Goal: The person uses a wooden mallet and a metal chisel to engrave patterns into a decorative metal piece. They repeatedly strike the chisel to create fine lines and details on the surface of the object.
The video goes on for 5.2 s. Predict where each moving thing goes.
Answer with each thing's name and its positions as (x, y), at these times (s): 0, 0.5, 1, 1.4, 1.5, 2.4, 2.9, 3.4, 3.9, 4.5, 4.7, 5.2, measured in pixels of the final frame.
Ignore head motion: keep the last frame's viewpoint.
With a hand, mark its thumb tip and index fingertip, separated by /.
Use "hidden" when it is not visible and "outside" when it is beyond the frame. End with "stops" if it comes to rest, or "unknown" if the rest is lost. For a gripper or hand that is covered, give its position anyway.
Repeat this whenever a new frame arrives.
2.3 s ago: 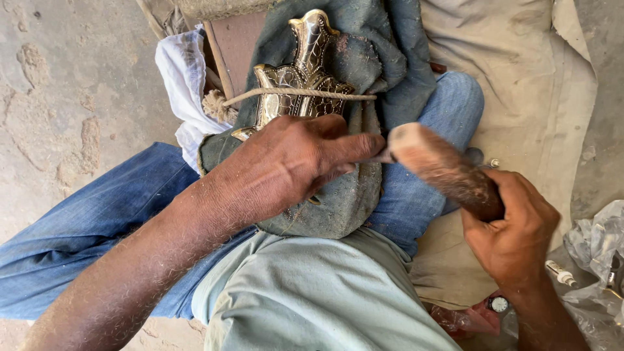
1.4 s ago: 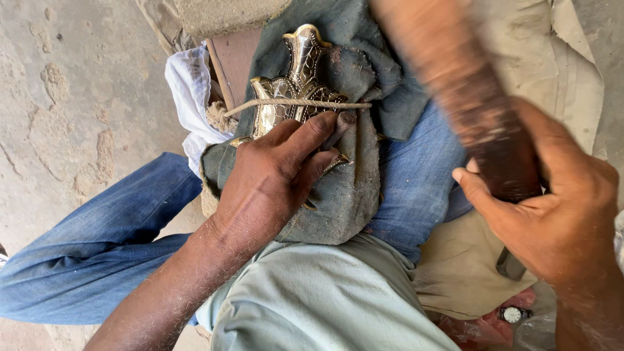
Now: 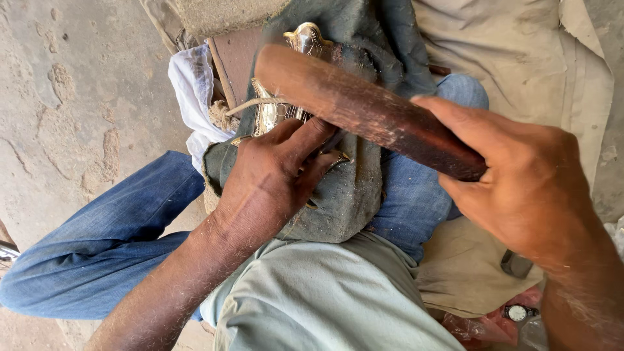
wooden mallet stick: (380, 117) (460, 82) (383, 118) (484, 85) (373, 114) (415, 109) (440, 172) (565, 160) (495, 100) (472, 130) (462, 130) (551, 89)
metal chisel: (330, 139) (338, 134) (330, 143) (342, 137) (335, 143) (346, 149) (351, 159) (333, 120) (345, 124) (351, 129) (350, 127) (349, 124)
left hand: (334, 163)/(337, 119) (333, 162)/(337, 120) (333, 163)/(341, 120) (335, 164)/(343, 124) (334, 165)/(344, 129) (339, 167)/(353, 129) (334, 175)/(360, 144) (337, 148)/(320, 120) (345, 155)/(352, 111) (344, 154)/(360, 111) (345, 154)/(356, 112) (346, 154)/(353, 110)
right hand: (426, 160)/(429, 87) (431, 155)/(466, 80) (425, 165)/(429, 90) (427, 154)/(446, 102) (423, 164)/(431, 109) (427, 182)/(454, 120) (446, 219)/(471, 183) (475, 200)/(511, 155) (520, 166)/(528, 129) (514, 167)/(519, 135) (504, 177)/(507, 141) (496, 152)/(509, 113)

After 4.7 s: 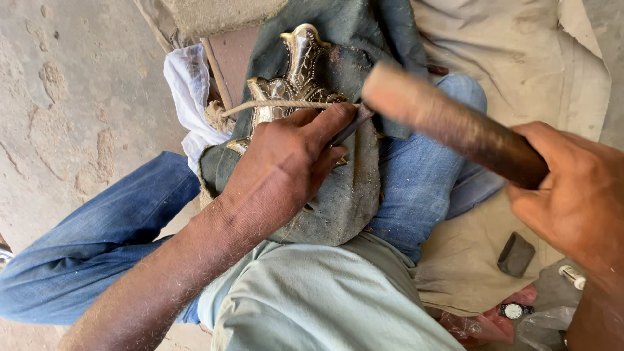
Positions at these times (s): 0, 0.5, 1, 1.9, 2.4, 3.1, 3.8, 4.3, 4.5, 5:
wooden mallet stick: (460, 130) (549, 90) (456, 125) (448, 124) (539, 92) (458, 118) (567, 119) (559, 140) (563, 137) (462, 161)
metal chisel: (348, 128) (347, 125) (347, 126) (351, 127) (354, 128) (346, 133) (353, 138) (354, 146) (358, 146) (361, 155)
left hand: (343, 155)/(354, 113) (344, 155)/(351, 111) (345, 153)/(355, 108) (344, 155)/(360, 114) (345, 158)/(362, 117) (342, 156)/(360, 110) (344, 164)/(368, 121) (344, 166)/(370, 127) (340, 164)/(367, 129) (340, 167)/(369, 138)
right hand: (501, 177)/(505, 141) (494, 152)/(507, 113) (501, 171)/(499, 137) (496, 170)/(496, 129) (493, 171)/(494, 133) (483, 173)/(487, 138) (480, 182)/(489, 153) (487, 194)/(492, 170) (489, 196)/(502, 175) (476, 197)/(483, 177)

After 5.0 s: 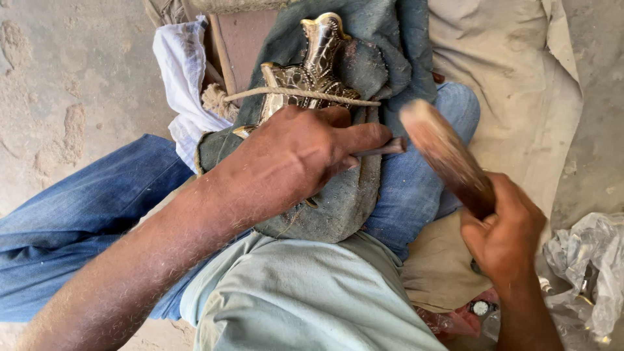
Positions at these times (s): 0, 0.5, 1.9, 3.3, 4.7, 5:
wooden mallet stick: (453, 164) (562, 144) (457, 172) (508, 215) (504, 242) (424, 220)
metal chisel: (373, 150) (373, 126) (238, 79) (366, 165) (374, 182) (373, 179)
left hand: (351, 161)/(382, 134) (360, 152)/(379, 113) (225, 109)/(228, 70) (352, 180)/(383, 150) (371, 189)/(407, 177) (356, 176)/(403, 168)
right hand: (463, 199)/(473, 180) (474, 181)/(501, 159) (419, 207)/(432, 185) (412, 261)/(433, 243) (412, 242)/(425, 246) (401, 246)/(418, 239)

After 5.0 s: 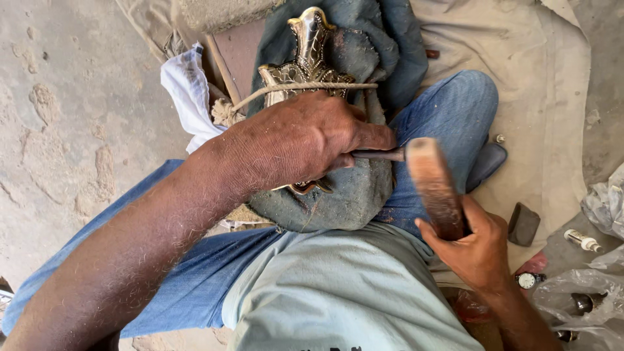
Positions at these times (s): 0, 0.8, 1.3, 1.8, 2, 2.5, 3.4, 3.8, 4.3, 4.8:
wooden mallet stick: (439, 195) (453, 184) (462, 124) (421, 149) (543, 111) (417, 141) (426, 135) (521, 123) (476, 98) (496, 79)
metal chisel: (371, 154) (344, 127) (323, 129) (325, 134) (334, 129) (328, 135) (338, 144) (359, 99) (367, 95) (371, 92)
left hand: (353, 153)/(397, 138) (341, 151)/(352, 108) (325, 152)/(325, 113) (329, 150)/(331, 115) (331, 150)/(335, 113) (332, 149)/(341, 115) (324, 152)/(348, 126) (356, 131)/(365, 83) (366, 120)/(377, 80) (367, 120)/(376, 75)
right hand: (421, 226)/(436, 215) (425, 205)/(433, 189) (459, 169)/(492, 138) (480, 177)/(479, 147) (470, 151)/(493, 133) (467, 172)/(469, 139) (447, 174)/(458, 155) (463, 179)/(495, 139) (490, 140)/(508, 117) (491, 128)/(503, 107)

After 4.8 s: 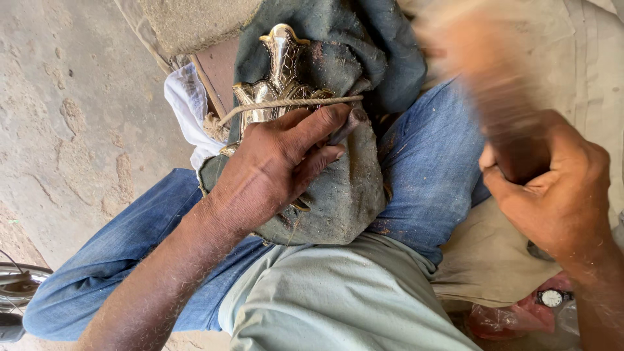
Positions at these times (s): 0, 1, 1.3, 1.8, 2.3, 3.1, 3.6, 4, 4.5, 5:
wooden mallet stick: (492, 102) (461, 132) (548, 108) (455, 149) (474, 141) (460, 168) (449, 179) (448, 195) (509, 206) (535, 222)
metal chisel: (345, 128) (355, 139) (356, 141) (356, 145) (354, 156) (354, 158) (351, 163) (356, 169) (358, 175) (364, 177)
left hand: (341, 155)/(349, 110) (343, 162)/(365, 116) (348, 165)/(371, 120) (340, 167)/(359, 132) (346, 173)/(372, 135) (338, 175)/(360, 136) (341, 178)/(371, 137) (346, 186)/(378, 147) (348, 185)/(376, 158) (339, 174)/(385, 154)
right hand: (487, 156)/(499, 133) (484, 176)/(493, 149) (479, 174)/(492, 157) (486, 173)/(493, 155) (473, 190)/(490, 169) (438, 235)/(459, 213) (442, 234)/(467, 213) (436, 243)/(458, 226) (442, 241)/(456, 237) (443, 242)/(464, 231)

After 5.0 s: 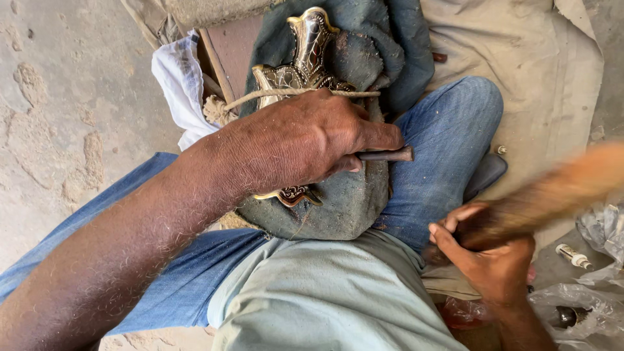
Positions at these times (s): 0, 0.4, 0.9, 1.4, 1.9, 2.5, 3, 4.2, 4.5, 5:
wooden mallet stick: (527, 207) (527, 201) (459, 196) (505, 182) (546, 108) (459, 127) (546, 147) (567, 111) (515, 125) (389, 154)
metal chisel: (378, 156) (377, 157) (377, 157) (385, 121) (374, 108) (371, 115) (371, 129) (364, 127) (314, 135) (275, 174)
left hand: (353, 152)/(401, 134) (361, 167)/(398, 138) (364, 176)/(409, 147) (374, 143)/(402, 95) (366, 139)/(383, 93) (360, 143)/(380, 96) (361, 148)/(387, 112) (354, 150)/(369, 114) (324, 156)/(312, 133) (302, 161)/(284, 151)
right hand: (440, 225)/(461, 215) (445, 222)/(465, 208) (434, 232)/(450, 218) (441, 213)/(452, 196) (472, 166)/(493, 147) (485, 166)/(486, 139) (465, 167)/(489, 146) (496, 165)/(518, 151) (471, 183)/(486, 162) (509, 161)/(497, 130)

